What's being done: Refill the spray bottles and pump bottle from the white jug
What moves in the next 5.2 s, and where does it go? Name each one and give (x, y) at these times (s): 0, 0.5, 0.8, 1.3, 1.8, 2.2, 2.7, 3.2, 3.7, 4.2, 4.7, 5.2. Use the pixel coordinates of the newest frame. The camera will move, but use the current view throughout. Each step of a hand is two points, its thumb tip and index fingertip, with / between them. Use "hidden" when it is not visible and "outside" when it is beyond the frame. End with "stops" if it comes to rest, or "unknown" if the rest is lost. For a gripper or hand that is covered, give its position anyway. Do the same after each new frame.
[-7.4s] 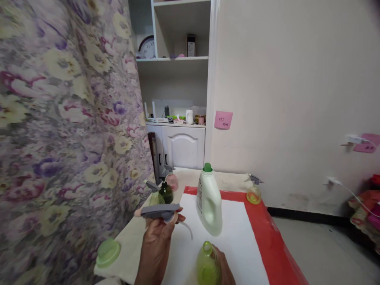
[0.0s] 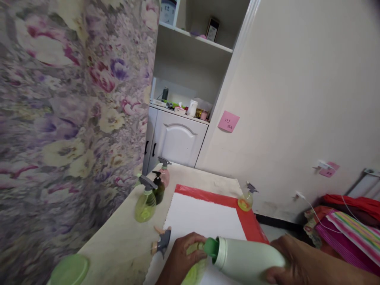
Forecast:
white jug with green spout: (248, 261) (248, 261) (248, 261) (249, 262) (250, 262) (250, 262) (250, 262) (251, 262) (251, 262) (254, 264) stops
right hand: (274, 276)/(277, 276) (274, 275)/(271, 271) (273, 274)/(273, 272) (272, 275)/(273, 271) (272, 276)/(273, 273) (269, 274)/(271, 268) (269, 273)/(274, 270) (269, 272)/(273, 269) (269, 273)/(272, 269) (268, 273)/(275, 273) (268, 271)/(276, 274) (268, 274)/(274, 276)

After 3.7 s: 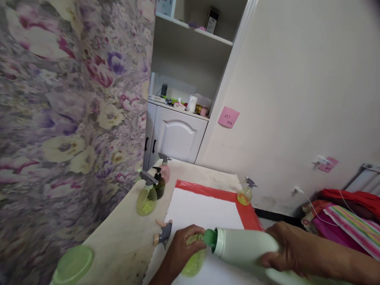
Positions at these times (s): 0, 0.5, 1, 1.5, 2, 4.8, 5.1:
yellow-green translucent spray bottle: (194, 258) (194, 258) (194, 258) (193, 257) (195, 256) hidden (207, 268)
gray trigger spray head: (164, 233) (164, 233) (164, 233) (164, 233) (164, 233) (186, 225) (222, 210)
white jug with green spout: (249, 251) (251, 252) (252, 252) (252, 253) (249, 247) (221, 200) (221, 200)
left hand: (204, 244)/(207, 238) (205, 243)/(207, 237) (206, 243)/(208, 237) (204, 242)/(207, 236) (203, 242)/(207, 237) (177, 233)/(181, 227) (221, 219)/(214, 209)
right hand: (265, 260)/(269, 257) (264, 261)/(272, 261) (264, 259)/(272, 262) (264, 262)/(270, 263) (260, 249)/(266, 259) unknown

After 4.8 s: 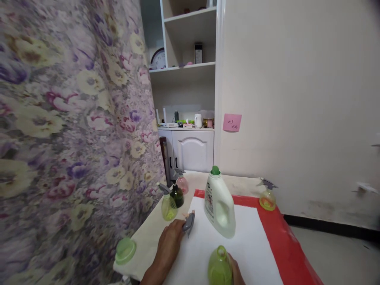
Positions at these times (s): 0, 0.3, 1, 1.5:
gray trigger spray head: (189, 223) (195, 206) (213, 221) (221, 237)
left hand: (184, 230)/(189, 226) (200, 215)/(199, 208) (222, 231)/(217, 220) (224, 248)/(224, 239)

